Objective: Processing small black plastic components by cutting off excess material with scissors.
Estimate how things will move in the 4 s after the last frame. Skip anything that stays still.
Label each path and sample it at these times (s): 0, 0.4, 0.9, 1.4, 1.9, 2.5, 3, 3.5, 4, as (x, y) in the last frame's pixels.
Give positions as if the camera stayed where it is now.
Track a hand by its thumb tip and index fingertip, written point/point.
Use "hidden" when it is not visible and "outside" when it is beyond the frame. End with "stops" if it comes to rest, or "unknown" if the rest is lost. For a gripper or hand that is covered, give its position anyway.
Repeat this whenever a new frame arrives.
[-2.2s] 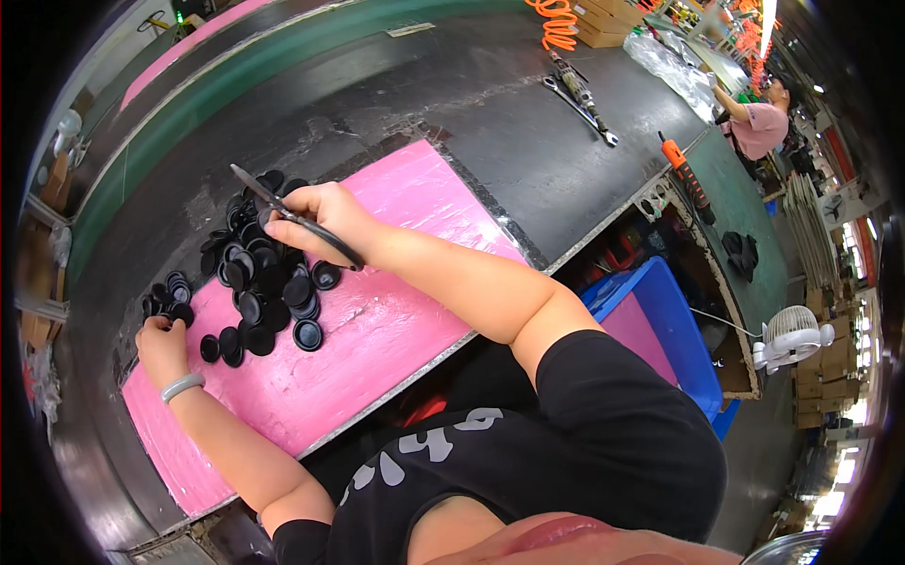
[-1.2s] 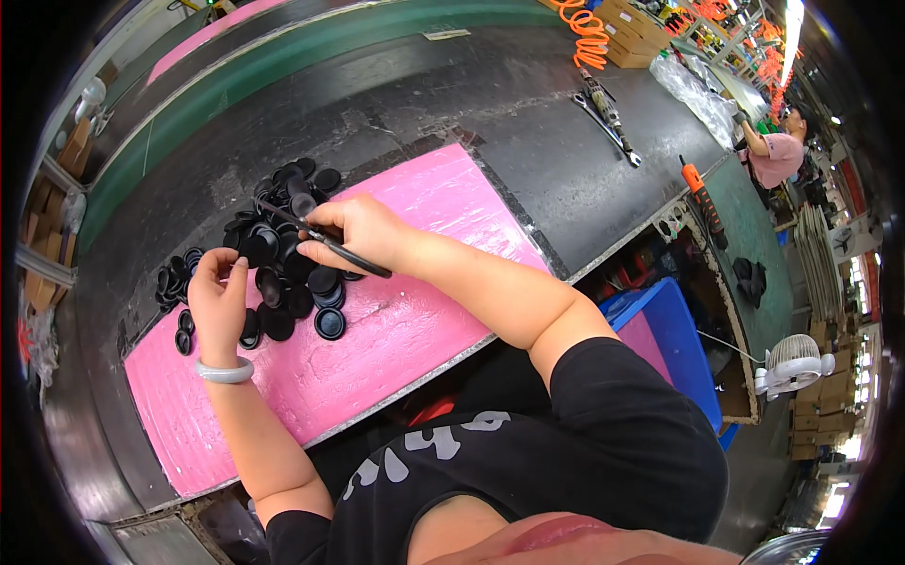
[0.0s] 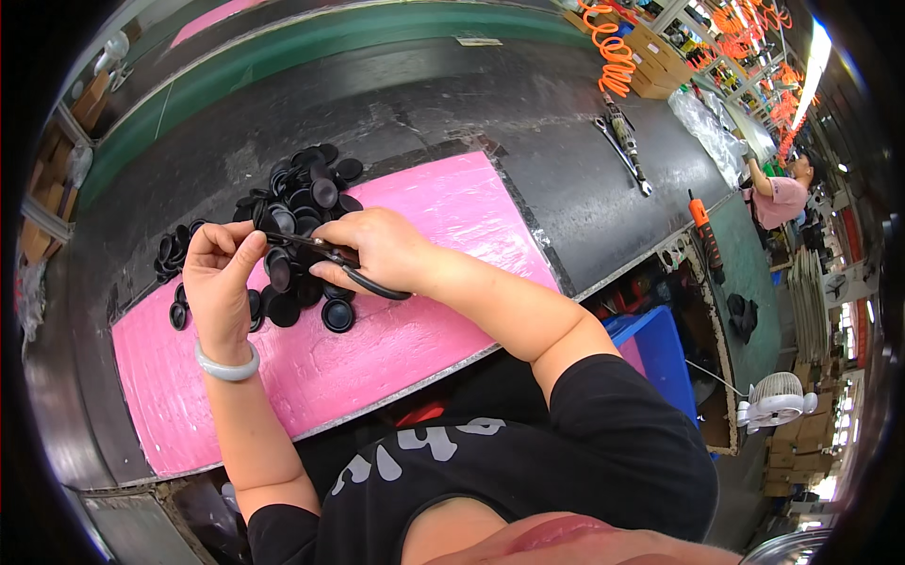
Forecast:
black metal scissors: (331, 253) (328, 257) (333, 258) (339, 219) (333, 234) stops
round black plastic cap: (260, 220) (249, 222) (268, 225) (183, 251) hidden hidden hidden hidden hidden
round black plastic cap: hidden hidden hidden hidden hidden (255, 230) (217, 245) (254, 225) (257, 218)
left hand: (255, 238)/(233, 247) (241, 233)/(235, 215) (253, 240)/(267, 217) (193, 250)/(180, 246) (264, 240)/(250, 208) (272, 237)/(254, 206) (230, 225)/(226, 216) (240, 229)/(249, 213) (253, 229)/(253, 216)
right hand: (322, 273)/(321, 246) (322, 270)/(328, 253) (312, 279)/(312, 267) (319, 239)/(323, 237) (316, 250)/(321, 241) (320, 255)/(324, 239) (320, 257)/(322, 239) (323, 246)/(327, 222) (327, 258)/(321, 220)

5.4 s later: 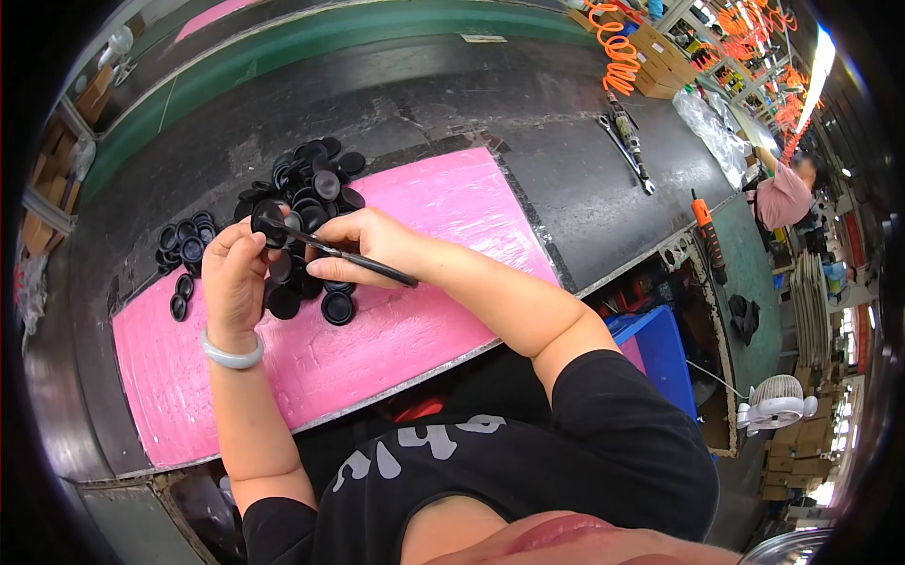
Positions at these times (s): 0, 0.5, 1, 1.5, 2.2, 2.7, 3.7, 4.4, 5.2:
black metal scissors: (337, 253) (365, 192) (361, 197) (354, 207) (349, 227) (366, 230) (344, 218) (361, 217) (347, 210)
round black plastic cap: (269, 223) (181, 239) hidden hidden hidden hidden hidden hidden hidden
round black plastic cap: (225, 300) (225, 300) (221, 277) (217, 252) (268, 211) (280, 226) (256, 206) (228, 223) hidden
left hand: (256, 236)/(270, 229) (190, 244)/(175, 243) (228, 286)/(226, 260) (223, 252)/(210, 234) (279, 215)/(272, 201) (286, 209)/(270, 201) (278, 204)/(279, 191) (255, 215)/(245, 212) (284, 231)/(274, 211)
right hand: (318, 275)/(317, 262) (336, 207)/(337, 210) (337, 212)/(337, 213) (333, 228)/(334, 222) (336, 248)/(327, 212) (340, 242)/(338, 216) (334, 241)/(327, 232) (340, 231)/(339, 233) (322, 231)/(324, 226)

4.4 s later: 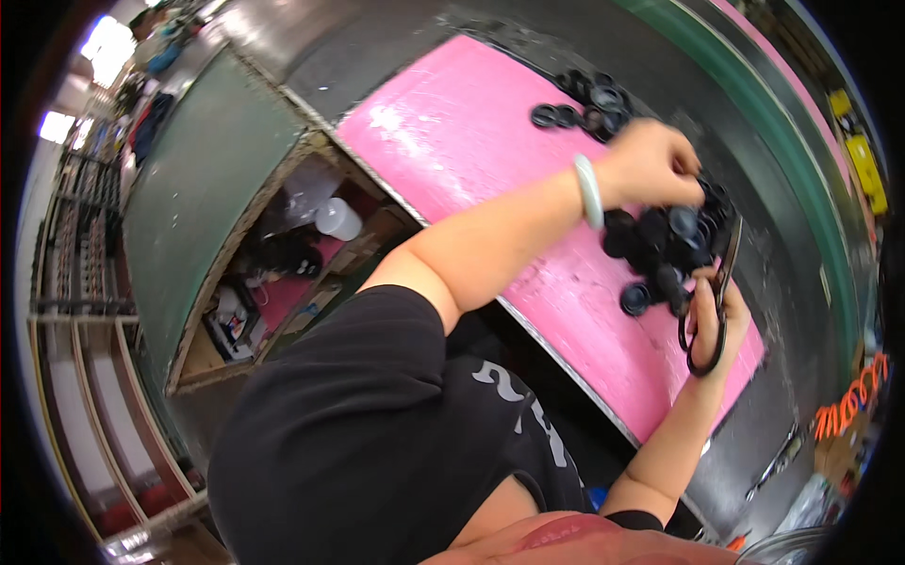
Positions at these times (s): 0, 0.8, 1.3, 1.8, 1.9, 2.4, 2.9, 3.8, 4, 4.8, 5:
black metal scissors: (718, 294) (715, 276) (689, 256) (686, 254) (686, 257) (682, 265) (676, 267) (673, 265) (675, 266) (685, 256) (684, 255)
round black plastic cap: hidden (674, 205) (676, 174) (685, 170) (685, 173) (680, 167) (673, 152) (648, 144) (652, 148) (592, 64) (572, 68)
left hand: (690, 189)/(682, 173) (669, 213)/(680, 195) (671, 164)/(676, 155) (672, 173)/(665, 170) (673, 175)/(663, 169) (667, 163)/(671, 154) (665, 144)/(683, 147) (641, 137)/(659, 136) (643, 142)/(663, 143) (611, 77)/(602, 58) (586, 75)/(575, 58)
right hand: (702, 279)/(696, 275) (698, 263)/(696, 258) (679, 261)/(694, 253) (674, 262)/(693, 246) (673, 265)/(692, 246) (677, 267)/(685, 261) (668, 268)/(677, 253) (664, 268)/(665, 251) (664, 270)/(663, 253) (675, 257)/(678, 249) (675, 256)/(677, 247)

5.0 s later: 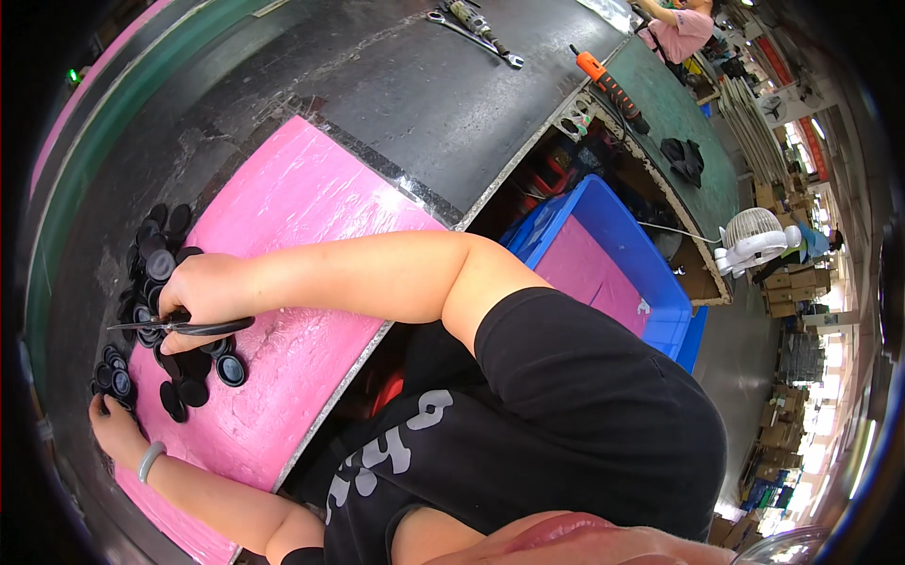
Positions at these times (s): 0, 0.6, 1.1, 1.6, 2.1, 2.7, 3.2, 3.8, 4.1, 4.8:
round black plastic cap: hidden hidden (121, 339) (124, 339) (121, 343) (107, 351) (113, 353) (98, 366) (112, 401) hidden
left hand: (102, 393)/(96, 396) (155, 330)/(142, 302) (117, 344)/(111, 339) (119, 351)/(118, 337) (120, 358)/(121, 366) (103, 367)/(101, 350) (107, 371)/(110, 330) (102, 371)/(100, 363) (111, 382)/(104, 392) (151, 330)/(136, 311)
right hand: (176, 356)/(179, 324) (180, 353)/(177, 319) (179, 339)/(177, 305) (191, 339)/(183, 310) (193, 349)/(182, 315) (188, 353)/(185, 327) (183, 374)/(183, 349) (166, 352)/(171, 331) (164, 341)/(170, 319) (171, 349)/(173, 318)

